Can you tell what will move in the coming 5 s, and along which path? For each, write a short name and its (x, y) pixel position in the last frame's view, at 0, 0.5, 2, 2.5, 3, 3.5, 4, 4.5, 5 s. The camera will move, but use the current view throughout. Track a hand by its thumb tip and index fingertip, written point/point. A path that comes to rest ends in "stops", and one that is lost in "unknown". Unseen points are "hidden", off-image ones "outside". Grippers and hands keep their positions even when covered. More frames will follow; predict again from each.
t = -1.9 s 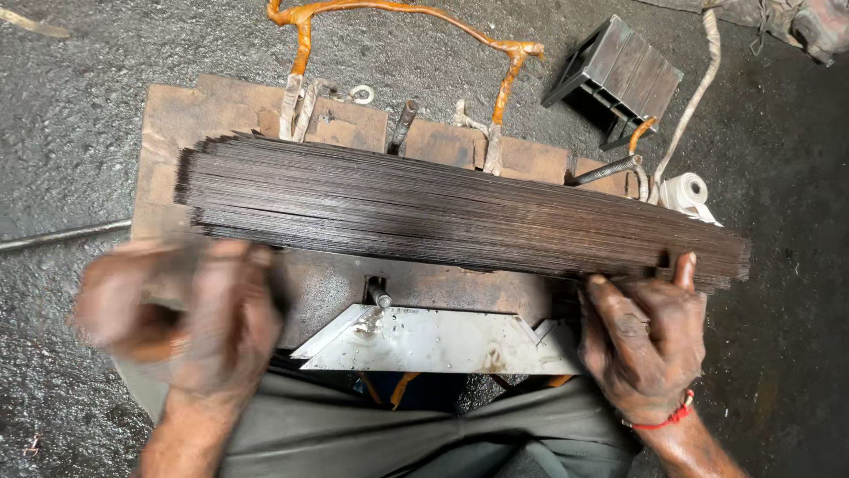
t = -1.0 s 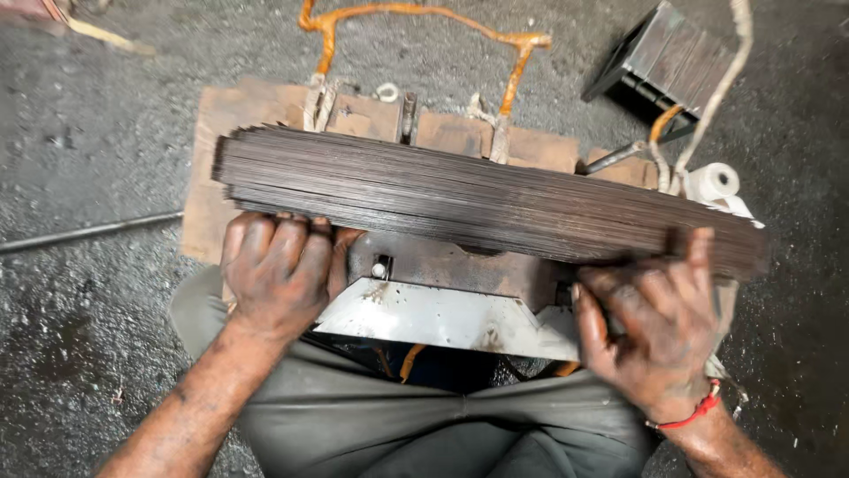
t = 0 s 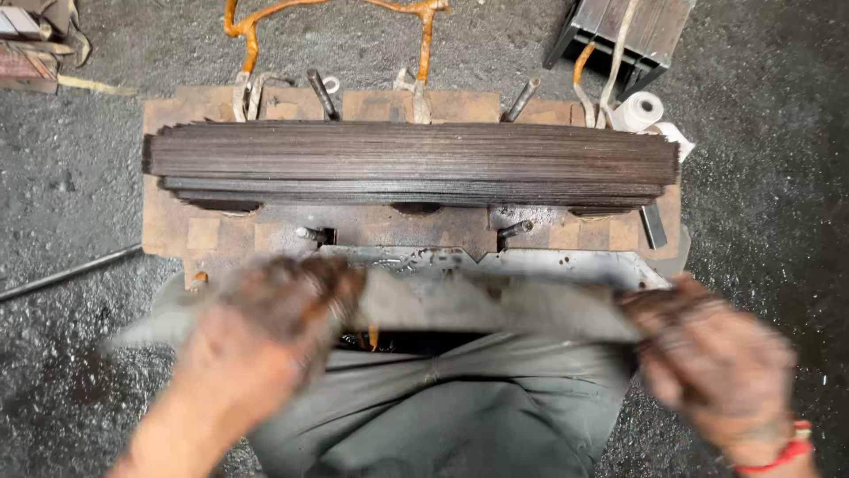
thin notched steel lamination sheet: (431, 305) (446, 222) (455, 235) (448, 237) (443, 240) (437, 246) (436, 245) (438, 244) (431, 229)
left hand: (321, 334)/(355, 274) (488, 250)/(480, 216) (569, 283)/(586, 231) (560, 279)/(572, 235) (553, 282)/(568, 241) (543, 285)/(563, 244) (551, 284)/(561, 252) (543, 278)/(554, 252) (554, 260)/(570, 200)
right hand: (641, 334)/(638, 297) (619, 249)/(648, 244) (610, 224)/(638, 216) (611, 227)/(638, 218) (605, 226)/(640, 219) (614, 219)/(644, 220) (611, 236)/(644, 216) (612, 223)/(642, 221) (629, 228)/(644, 227)

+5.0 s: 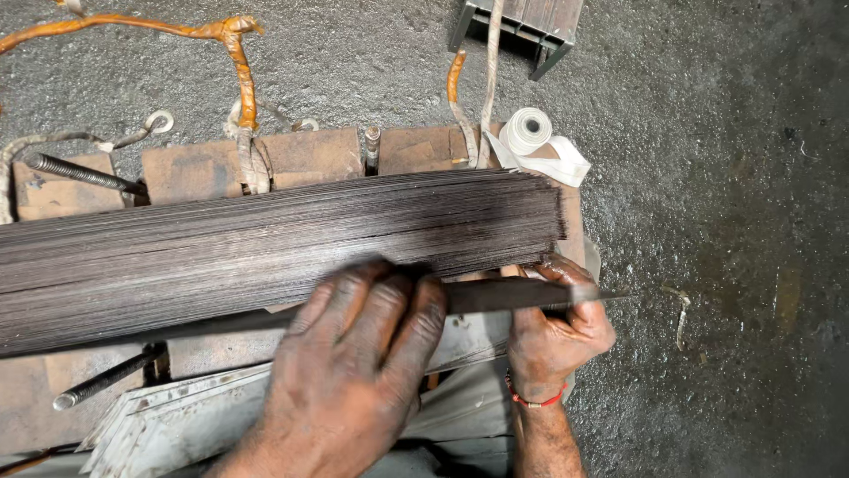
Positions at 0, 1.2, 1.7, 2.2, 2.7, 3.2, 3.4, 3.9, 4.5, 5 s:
thin notched steel lamination sheet: (285, 320) (303, 303) (307, 309) (313, 317) (307, 310) (311, 311) (356, 319) (275, 305) (277, 304) (273, 297)
left hand: (423, 364)/(431, 288) (437, 329)/(462, 266) (448, 325)/(464, 269) (452, 331)/(465, 273) (450, 344)/(466, 272) (451, 313)/(462, 268) (365, 340)/(349, 308) (197, 330)/(190, 322) (186, 329)/(182, 301) (193, 348)/(187, 337)
right hand: (525, 274)/(541, 271) (510, 267)/(535, 267) (514, 269)/(535, 259) (504, 263)/(534, 259) (506, 268)/(534, 263) (528, 282)/(551, 272) (574, 297)/(591, 301) (521, 275)/(536, 279) (503, 274)/(506, 278) (494, 270)/(474, 266)

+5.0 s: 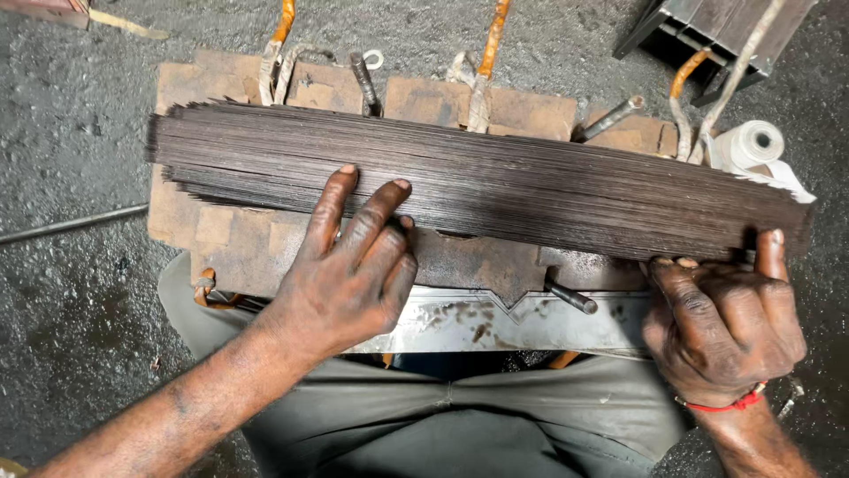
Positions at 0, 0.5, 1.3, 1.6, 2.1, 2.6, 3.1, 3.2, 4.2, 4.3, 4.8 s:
thin notched steel lamination sheet: (504, 327) (504, 327) (505, 328) (503, 334) (500, 367) (478, 260) (524, 259) (517, 255) (546, 258) (549, 260) (566, 266)
left hand: (395, 255)/(395, 244) (401, 245)/(404, 230) (417, 340)/(441, 283) (418, 347)/(444, 292) (381, 372)/(412, 335) (350, 274)/(387, 237) (474, 304)/(506, 261) (542, 327)/(572, 279) (688, 307)/(739, 284) (684, 316)/(738, 291) (712, 313)/(746, 279)
right hand: (677, 274)/(661, 263) (673, 286)/(656, 265) (554, 363)/(546, 309) (551, 359)/(528, 315) (626, 411)/(607, 376) (809, 332)/(823, 327) (686, 309)/(696, 305) (679, 310)/(692, 306) (680, 311)/(706, 292) (685, 311)/(710, 290) (705, 308)/(729, 294)

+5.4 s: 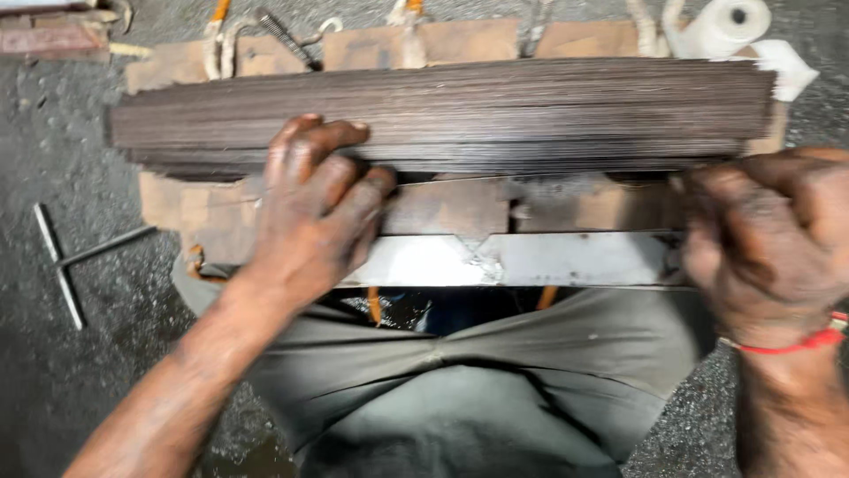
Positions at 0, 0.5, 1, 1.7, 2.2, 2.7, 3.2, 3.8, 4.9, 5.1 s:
thin notched steel lamination sheet: (475, 263) (475, 263) (475, 263) (475, 263) (475, 263) (475, 263) (462, 267) (461, 270) (213, 154) (197, 160)
left hand: (384, 204)/(390, 178) (377, 177)/(375, 166) (358, 192)/(356, 176) (373, 184)/(355, 195) (356, 214)/(359, 186) (363, 203)/(366, 189) (430, 299)/(455, 244) (410, 284)/(435, 271) (185, 199)/(128, 176) (215, 187)/(152, 162)
right hand: (699, 194)/(705, 179) (690, 197)/(685, 195) (672, 206)/(671, 206) (650, 197)/(664, 197) (636, 191)/(650, 184) (601, 191)/(624, 179) (508, 291)/(481, 231) (553, 284)/(512, 252) (234, 168)/(223, 150) (223, 161)/(211, 145)

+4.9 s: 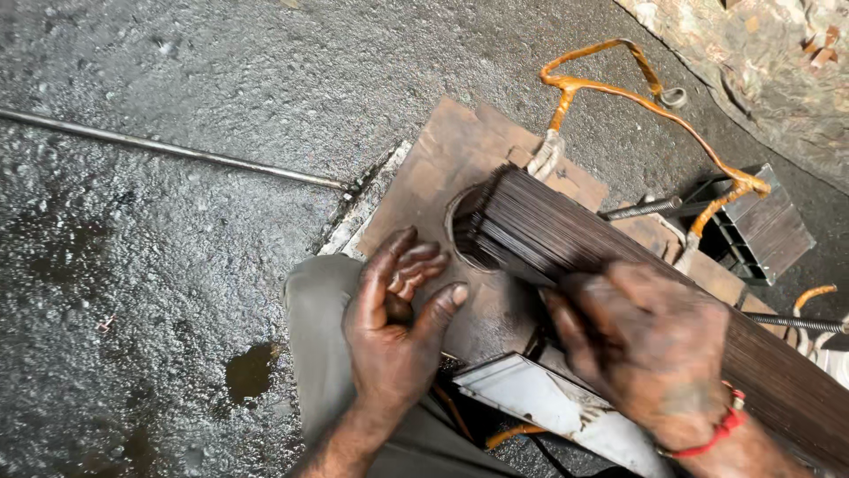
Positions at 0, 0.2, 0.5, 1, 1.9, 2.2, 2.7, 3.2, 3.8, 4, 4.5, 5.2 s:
thin notched steel lamination sheet: (564, 299) (562, 304) (564, 293) (565, 293) (554, 291) (594, 329) (655, 366) (641, 366) (632, 353) (620, 362) (639, 361) hidden
thin notched steel lamination sheet: (617, 438) (617, 438) (617, 438) (617, 438) (617, 438) (617, 438) (617, 438) (617, 438) (617, 438) (617, 438) (617, 438) (669, 477)
left hand: (464, 295)/(413, 233) (484, 293)/(442, 233) (483, 290)/(428, 232) (478, 289)/(448, 250) (462, 285)/(429, 250) (477, 260)/(441, 198) (476, 261)/(427, 216) (472, 269)/(416, 227) (473, 273)/(427, 236) (497, 296)/(497, 281) (506, 311)/(519, 304) (568, 442)/(604, 421)
right hand: (548, 307)/(563, 295) (544, 295)/(566, 291) (536, 288)/(551, 275) (532, 286)/(547, 269) (523, 301)/(517, 256) (656, 390)/(664, 367) (714, 413)/(752, 424) (701, 402)/(734, 411) (704, 426)/(714, 399) (719, 442)/(719, 407) (702, 443)/(711, 405) outside

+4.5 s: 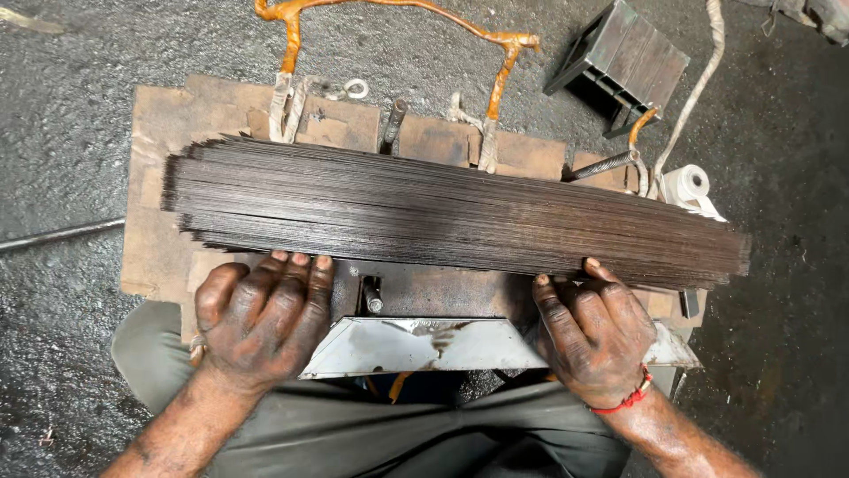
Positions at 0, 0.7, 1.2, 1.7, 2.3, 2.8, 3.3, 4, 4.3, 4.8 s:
thin notched steel lamination sheet: (517, 348) (510, 344) (494, 336) (502, 359) (488, 273) (470, 284) (488, 280) (483, 279) (476, 280) (507, 277)
left hand: (316, 274)/(322, 263) (389, 376)/(397, 347) (441, 388)/(466, 313) (435, 402)/(464, 354) (468, 332)/(509, 276) (618, 340)/(646, 300) (672, 329)/(695, 299) (688, 330)/(702, 307) (680, 328)/(692, 305) (503, 319)/(519, 295)
right hand: (552, 311)/(540, 276) (562, 387)/(555, 351) (540, 373)/(525, 330) (608, 420)/(593, 374) (681, 324)/(687, 318) (642, 318)/(664, 302) (640, 312)/(661, 300) (642, 306)/(657, 300) (641, 309)/(655, 302) (693, 322)/(705, 321)

